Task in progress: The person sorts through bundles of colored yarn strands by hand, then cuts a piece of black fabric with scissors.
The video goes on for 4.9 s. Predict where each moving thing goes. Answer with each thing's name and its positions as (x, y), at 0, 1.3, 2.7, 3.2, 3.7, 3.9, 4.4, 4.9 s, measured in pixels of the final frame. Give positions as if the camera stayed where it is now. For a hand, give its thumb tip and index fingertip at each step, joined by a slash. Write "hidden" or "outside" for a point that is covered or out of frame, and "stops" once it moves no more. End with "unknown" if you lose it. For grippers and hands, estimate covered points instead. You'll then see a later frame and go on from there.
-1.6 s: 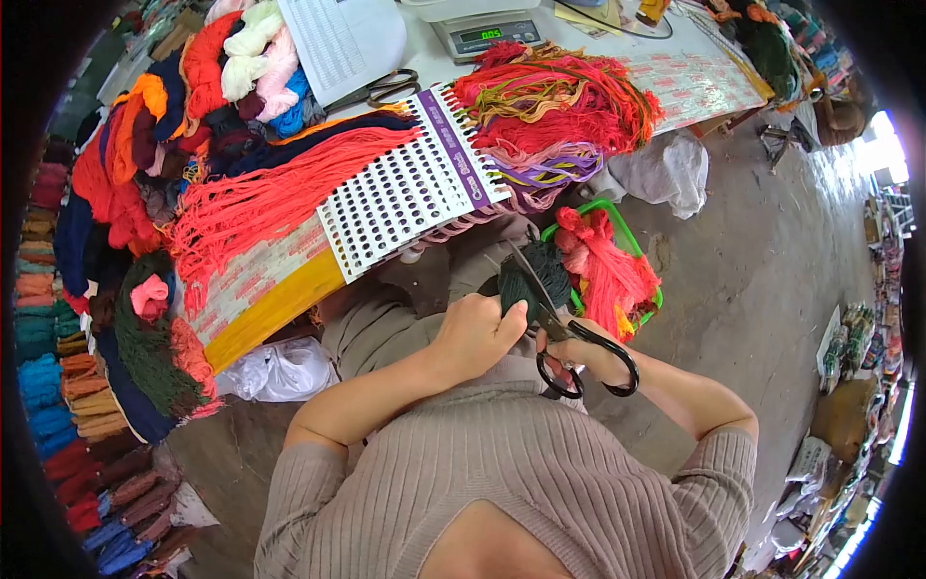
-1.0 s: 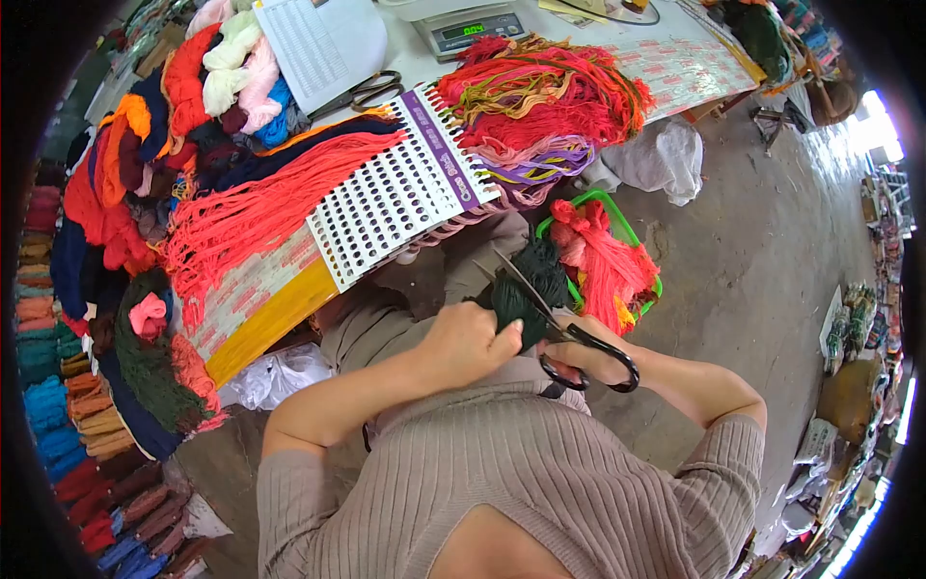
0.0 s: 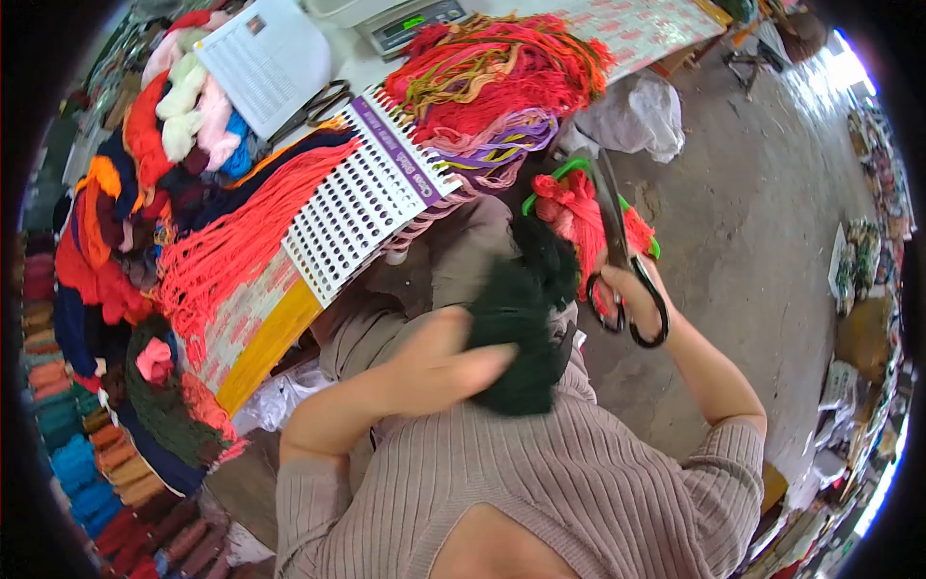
dark green yarn skein: (518, 326) (393, 318) (360, 343) (351, 357) (351, 356) (359, 358) (277, 380) (259, 390)
large black-handled scissors: (621, 261) (578, 276) (584, 307) (516, 315) (517, 319) (547, 311) (409, 346) (324, 406)
left hand: (507, 370)/(497, 360) (161, 491)/(162, 497) (150, 442)/(148, 433) (153, 446)/(151, 439) (153, 443)/(151, 435) (161, 428)/(161, 420) (162, 400)/(161, 396) (162, 383)/(164, 376)
right hand: (604, 268)/(600, 271) (586, 292)/(585, 274) (575, 302)/(575, 292) (545, 319)/(540, 304) (542, 325)/(536, 308) (548, 318)/(534, 302) (443, 342)/(428, 331) (370, 400)/(361, 383)

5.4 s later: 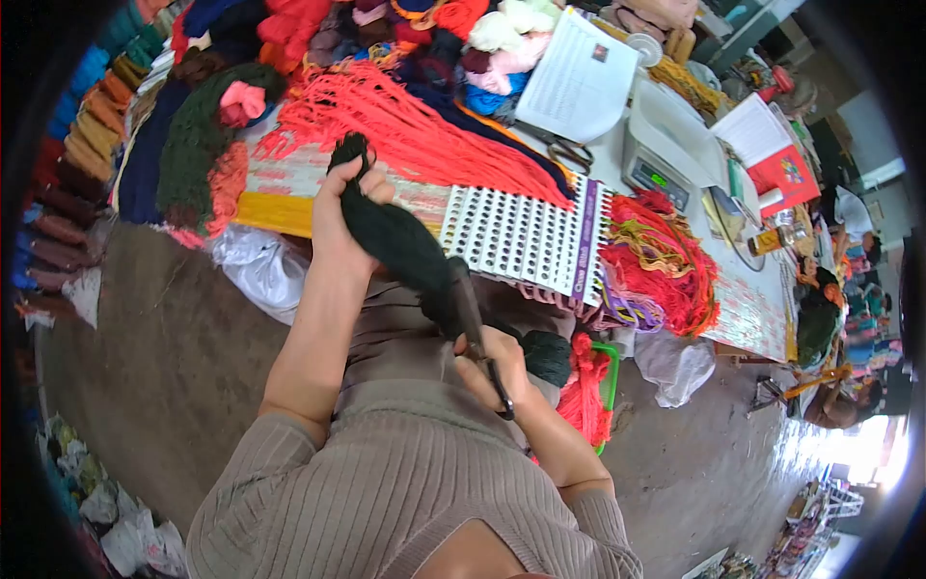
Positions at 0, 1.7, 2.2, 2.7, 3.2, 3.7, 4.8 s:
dark green yarn skein: (420, 261) (502, 305) (713, 424) (647, 538) (629, 533) (665, 519) (742, 538)
large black-handled scissors: (476, 340) hidden hidden (598, 159) stops
right hand: (458, 365)/(461, 351) (493, 366)/(528, 326) (668, 511)/(640, 520) (686, 546)/(659, 507) (673, 533)/(634, 513) (680, 556)/(640, 521) (797, 570)/(804, 552)

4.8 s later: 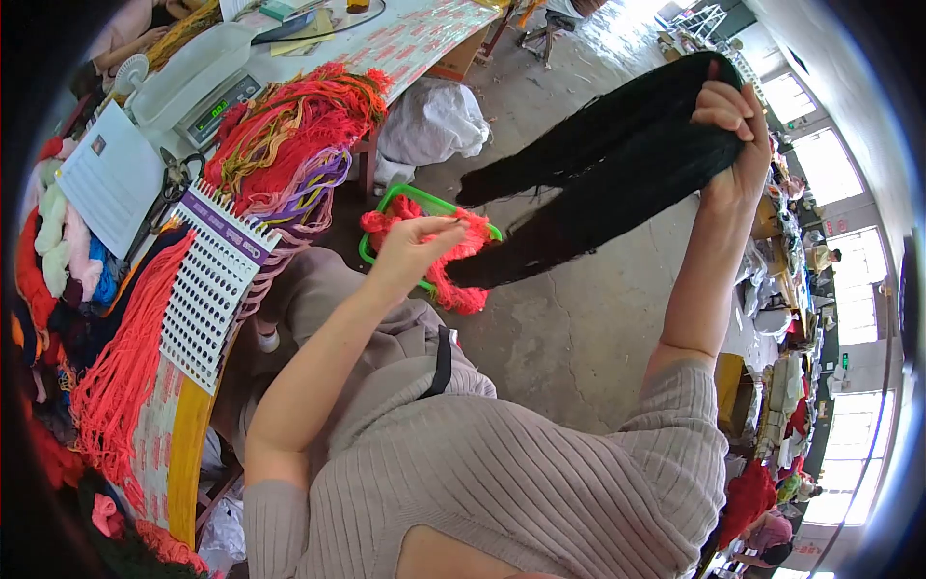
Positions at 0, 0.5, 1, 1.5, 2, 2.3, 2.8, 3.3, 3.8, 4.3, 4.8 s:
dark green yarn skein: (637, 145) (603, 123) (641, 99) (635, 139) (597, 155) (595, 136) (503, 200) (281, 331) (234, 449) outside (208, 467)
left hand: (456, 231)/(461, 228) (446, 197)/(464, 209) (390, 215)/(401, 212) (478, 223)/(491, 205) (420, 221)/(435, 223) (233, 343)/(243, 349) (215, 491)/(220, 496) (223, 478)/(240, 478) (237, 544)/(195, 398) unknown
right hand: (748, 88)/(724, 67) (724, 24)/(725, 39) (803, 50)/(775, 23) (790, 54)/(764, 26) (740, 62)/(720, 46) (716, 74)/(713, 97) (657, 166)/(632, 185) (346, 291)/(363, 315) (284, 491)/(290, 481) (255, 463)/(239, 455) (244, 437)/(230, 428)

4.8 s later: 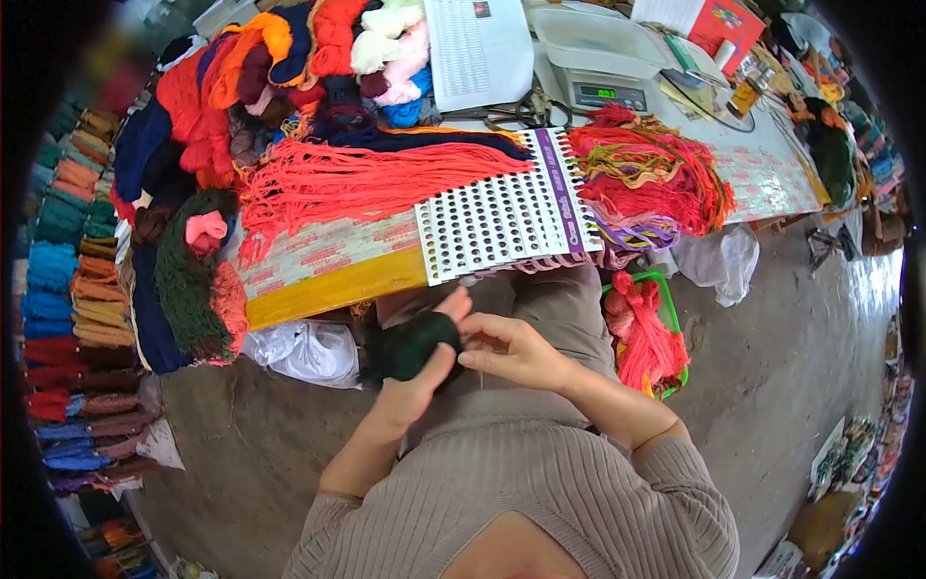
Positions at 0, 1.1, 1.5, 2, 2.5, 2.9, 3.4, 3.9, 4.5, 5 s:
dark green yarn skein: (412, 349) (429, 346) (426, 346) (426, 346) (419, 333) (409, 330) (410, 331) (410, 332) (414, 331) (417, 329)
left hand: (448, 346)/(456, 300) (481, 362)/(482, 334) (474, 364)/(475, 336) (477, 367)/(476, 332) (485, 330)/(501, 313) (462, 302)/(482, 297) (458, 302)/(479, 296) (460, 304)/(479, 295) (462, 307)/(482, 315) (469, 307)/(492, 301)
right hand: (463, 360)/(453, 339) (480, 368)/(482, 353) (475, 373)/(473, 355) (476, 373)/(472, 357) (498, 328)/(493, 330) (513, 311)/(502, 320) (519, 305)/(509, 326) (519, 304)/(509, 327) (526, 311)/(510, 336) (486, 321)/(489, 324)

